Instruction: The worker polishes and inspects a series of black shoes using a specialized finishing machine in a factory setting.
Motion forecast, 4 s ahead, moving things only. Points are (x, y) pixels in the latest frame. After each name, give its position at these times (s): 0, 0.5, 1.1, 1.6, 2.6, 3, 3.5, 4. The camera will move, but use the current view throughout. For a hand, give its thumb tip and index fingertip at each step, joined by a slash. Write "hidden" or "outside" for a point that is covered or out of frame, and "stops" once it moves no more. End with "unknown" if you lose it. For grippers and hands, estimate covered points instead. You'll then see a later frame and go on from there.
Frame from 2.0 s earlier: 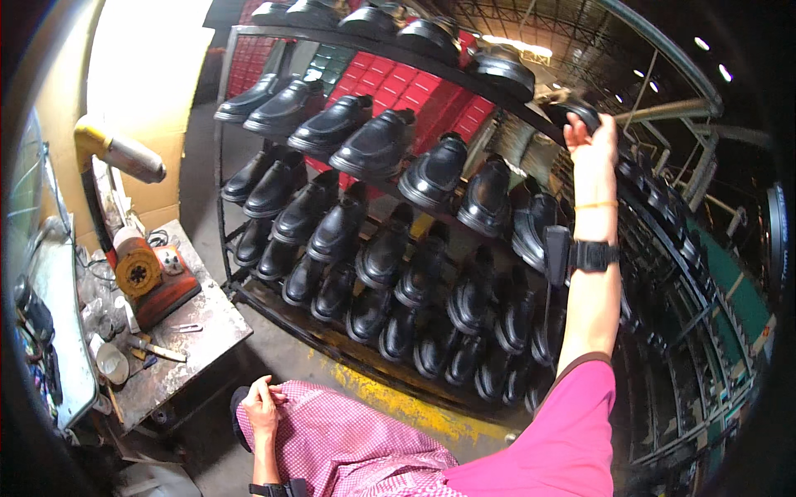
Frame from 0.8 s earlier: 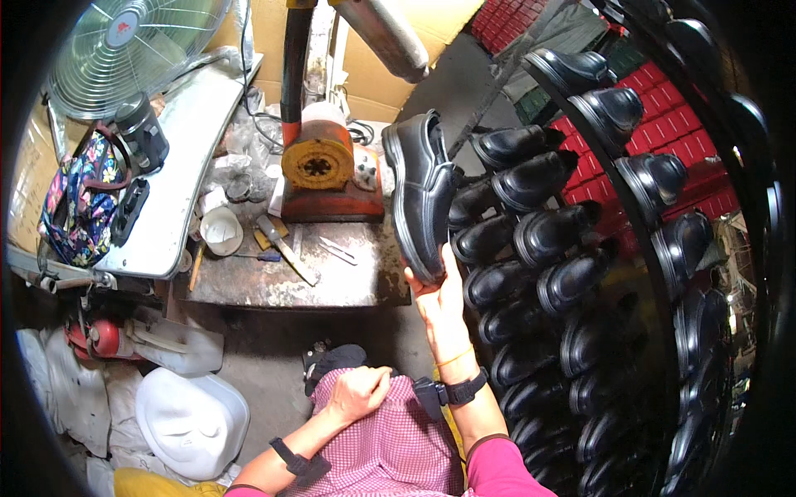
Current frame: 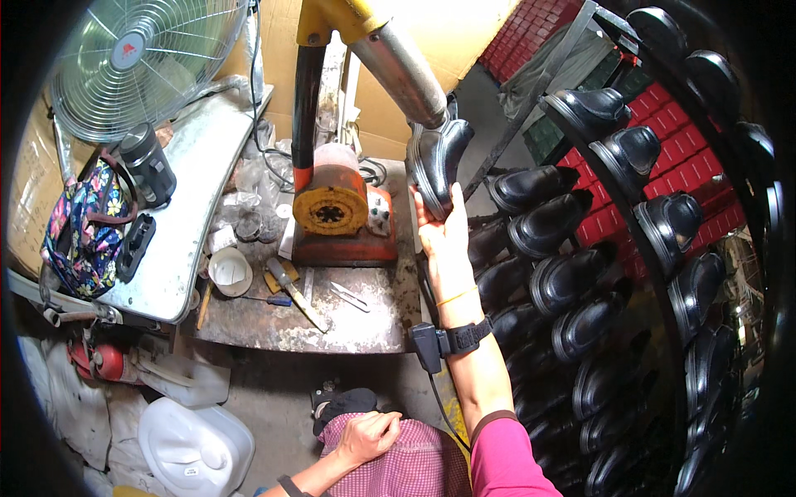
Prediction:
black leather loafer: (437, 159) (420, 169) (452, 171) (402, 375) (413, 478) (415, 487) hidden hidden
left hand: (395, 423)/(396, 418) (394, 421)/(395, 417) (395, 424)/(396, 421) (430, 423)/(356, 380) (357, 471)/(361, 429) (366, 489)/(364, 446) (421, 436)/(435, 420) (425, 431)/(435, 427)
right hand: (457, 182)/(438, 180) (435, 202)/(474, 189) (468, 212)/(510, 196) (439, 442)/(484, 410) outside/(470, 474) outside/(475, 479) unknown

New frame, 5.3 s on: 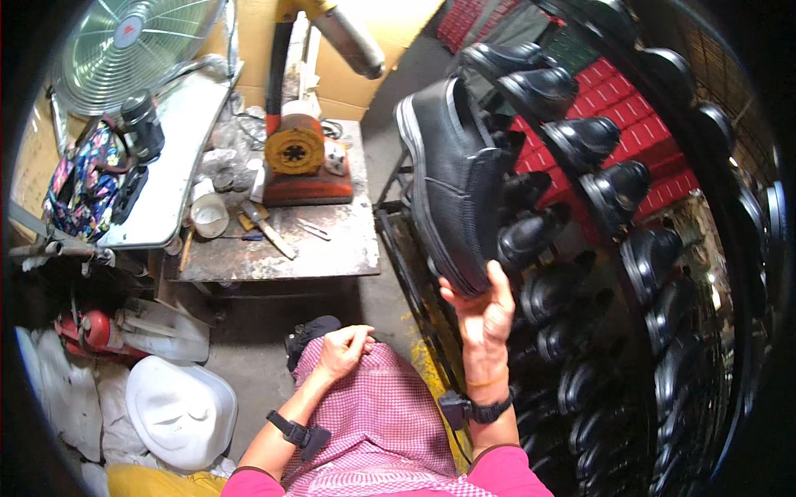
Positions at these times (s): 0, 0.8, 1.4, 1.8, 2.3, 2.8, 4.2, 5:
black leather loafer: (453, 184) (379, 92) (373, 107) (383, 82) (387, 201) (403, 348) (762, 323) hidden
right hand: (496, 265)/(470, 252) (396, 113)/(384, 116) (383, 139)/(415, 122) (391, 111)/(421, 89) (429, 253)/(432, 234) (451, 395)/(463, 350) unknown

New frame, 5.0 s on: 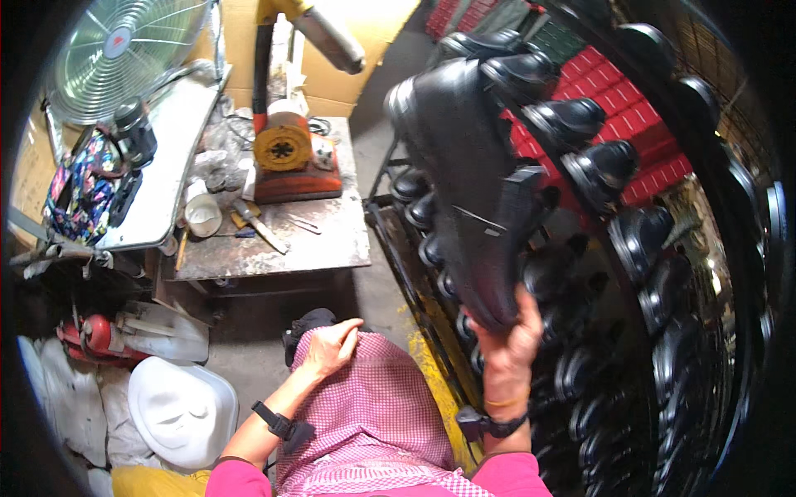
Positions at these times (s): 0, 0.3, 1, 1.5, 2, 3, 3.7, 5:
black leather loafer: (466, 186) (394, 162) (364, 94) (363, 95) (364, 90) (363, 85) (381, 217) (372, 310)
right hand: (524, 286)/(494, 274) (424, 200)/(407, 197) (382, 105)/(369, 107) (382, 108)/(369, 110) (369, 108)/(398, 91) (369, 100)/(399, 84) (420, 256)/(403, 257) (428, 363)/(422, 341)

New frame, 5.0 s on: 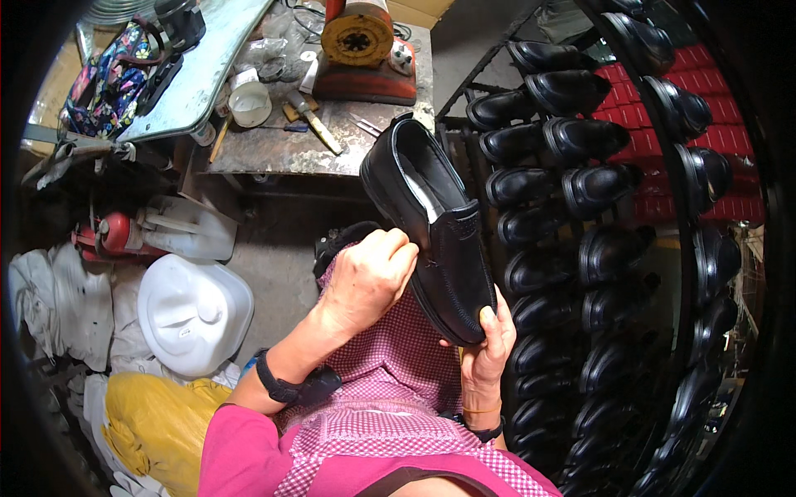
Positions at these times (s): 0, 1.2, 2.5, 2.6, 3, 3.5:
black leather loafer: (434, 227) (420, 210) (580, 209) (702, 240) hidden hidden
left hand: (409, 260)/(411, 252) (411, 237)/(410, 229) (444, 160)/(452, 154) (448, 182)/(455, 176) (460, 222)/(466, 223) (458, 221)/(461, 223)
right hand: (488, 308)/(484, 279) (477, 276)/(455, 268) (617, 351)/(638, 301) (669, 392)/(687, 357) unknown

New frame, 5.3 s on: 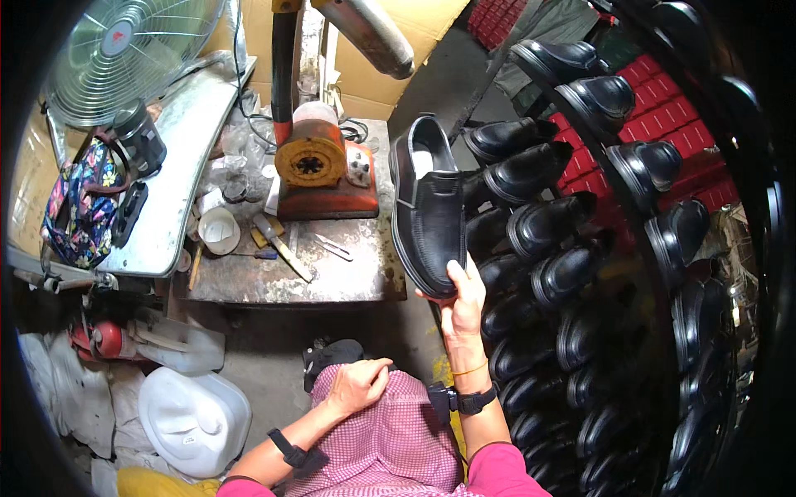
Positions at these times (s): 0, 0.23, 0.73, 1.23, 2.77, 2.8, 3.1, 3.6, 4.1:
black leather loafer: (429, 207) (424, 187) (416, 121) (419, 94) (499, 338) (519, 338) hidden hidden hidden
left hand: (385, 371)/(387, 363) (385, 364)/(387, 358) (384, 361)/(388, 353) (385, 360)/(386, 353) (387, 359)/(421, 347) (396, 358)/(429, 344) (490, 378)/(486, 376) (483, 396)/(474, 389) (482, 395)/(471, 390)
right hand: (456, 262)/(449, 246) (433, 239)/(463, 218) (422, 157)/(461, 137) (425, 118)/(464, 100) (501, 434)/(549, 413) (516, 435)/(562, 411) unknown

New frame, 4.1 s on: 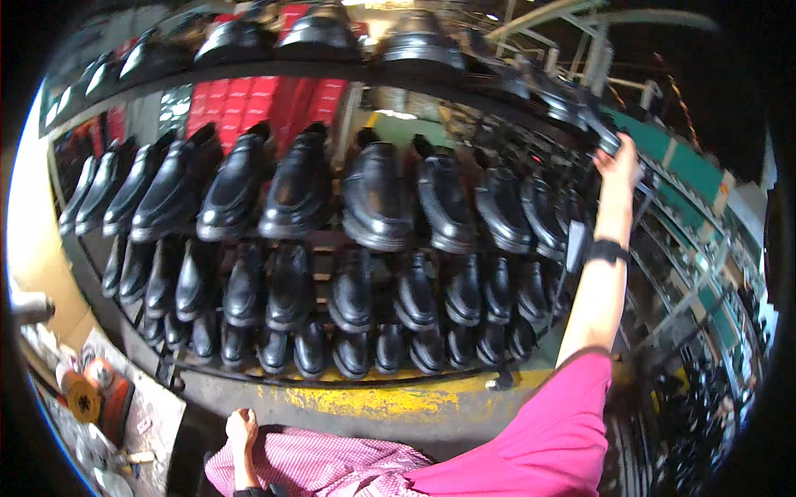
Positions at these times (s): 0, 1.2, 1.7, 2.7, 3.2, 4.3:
black leather loafer: (601, 128) (162, 436) (174, 459) (97, 365) (62, 338) (53, 338)
left hand: (251, 411)/(249, 415) (136, 467)/(150, 455) (135, 475)/(143, 463) (180, 467)/(178, 462) (175, 463)/(172, 460) (175, 462)/(174, 459)
right hand: (618, 130)/(613, 142) (200, 419)/(197, 421) (217, 439)/(196, 411) (120, 369)/(121, 374) (75, 338)/(73, 341) (65, 345)/(63, 313)

